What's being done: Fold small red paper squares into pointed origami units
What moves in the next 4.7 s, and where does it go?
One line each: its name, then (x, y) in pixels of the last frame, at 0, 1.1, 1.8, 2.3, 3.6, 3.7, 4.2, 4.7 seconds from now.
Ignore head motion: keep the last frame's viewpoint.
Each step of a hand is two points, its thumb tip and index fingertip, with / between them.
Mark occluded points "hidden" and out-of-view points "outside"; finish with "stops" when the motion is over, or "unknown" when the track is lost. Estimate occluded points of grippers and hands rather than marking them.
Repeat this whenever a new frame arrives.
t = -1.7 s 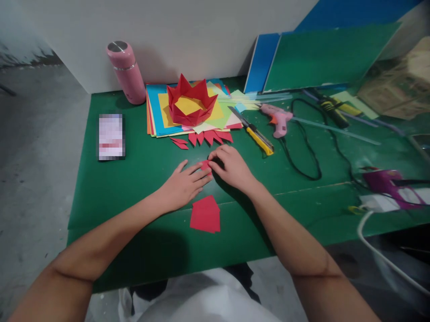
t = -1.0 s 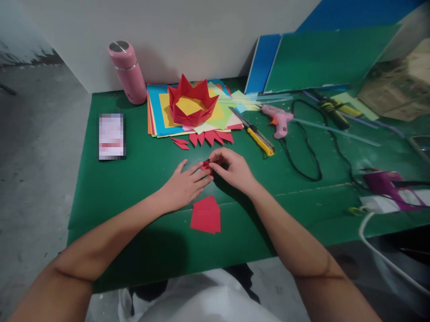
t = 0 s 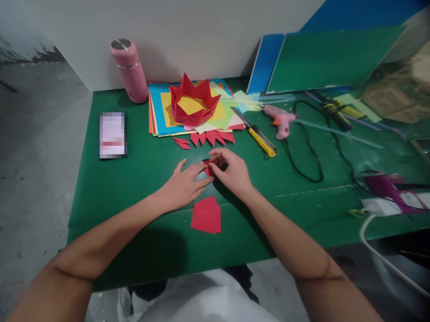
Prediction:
right hand: (213, 164)/(208, 156) (214, 164)/(213, 167) (214, 164)/(212, 168) (212, 164)/(212, 168) (213, 164)/(211, 168) (213, 164)/(211, 168) (216, 166)/(212, 170) (215, 166)/(209, 166)

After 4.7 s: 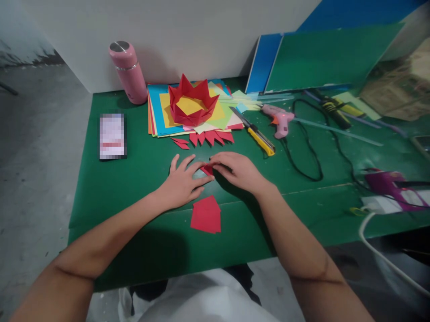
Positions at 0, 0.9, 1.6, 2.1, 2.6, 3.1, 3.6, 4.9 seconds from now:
left hand: (202, 186)/(213, 178) (194, 176)/(207, 174) (189, 170)/(202, 170) (191, 172)/(203, 172) (191, 173)/(203, 174) (194, 173)/(202, 174) (198, 174)/(202, 173) (197, 176)/(204, 174)
right hand: (214, 166)/(208, 166) (216, 164)/(206, 168) (212, 164)/(206, 167) (208, 169)/(204, 168) (204, 178)/(204, 175) (205, 180)/(206, 176) (206, 171)/(205, 173) (205, 168)/(208, 171)

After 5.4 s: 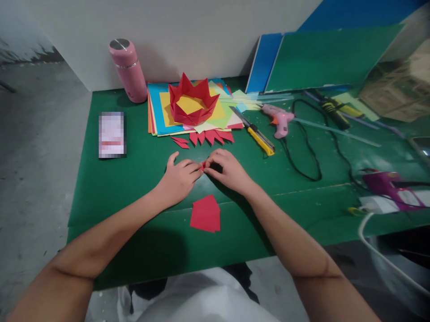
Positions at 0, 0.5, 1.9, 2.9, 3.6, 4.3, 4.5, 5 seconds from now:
left hand: (196, 176)/(205, 175) (194, 175)/(202, 174) (202, 166)/(196, 167) (206, 167)/(197, 169) (207, 170)/(196, 172) (206, 170)/(195, 173) (207, 171)/(195, 172) (204, 170)/(198, 170)
right hand: (204, 168)/(207, 169) (205, 168)/(199, 160) (200, 169)/(206, 168) (202, 166)/(208, 169) (201, 169)/(205, 171) stops

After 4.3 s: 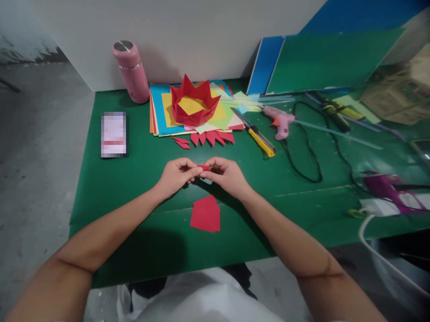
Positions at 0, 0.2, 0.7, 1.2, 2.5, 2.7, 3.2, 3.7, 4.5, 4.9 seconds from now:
left hand: (207, 170)/(196, 173) (208, 171)/(196, 172) (205, 170)/(199, 170) (198, 170)/(194, 173) (204, 169)/(197, 170) (202, 170)/(196, 172) (204, 169)/(197, 171) (203, 168)/(196, 172) (203, 170)/(199, 171) (205, 171)/(198, 174)

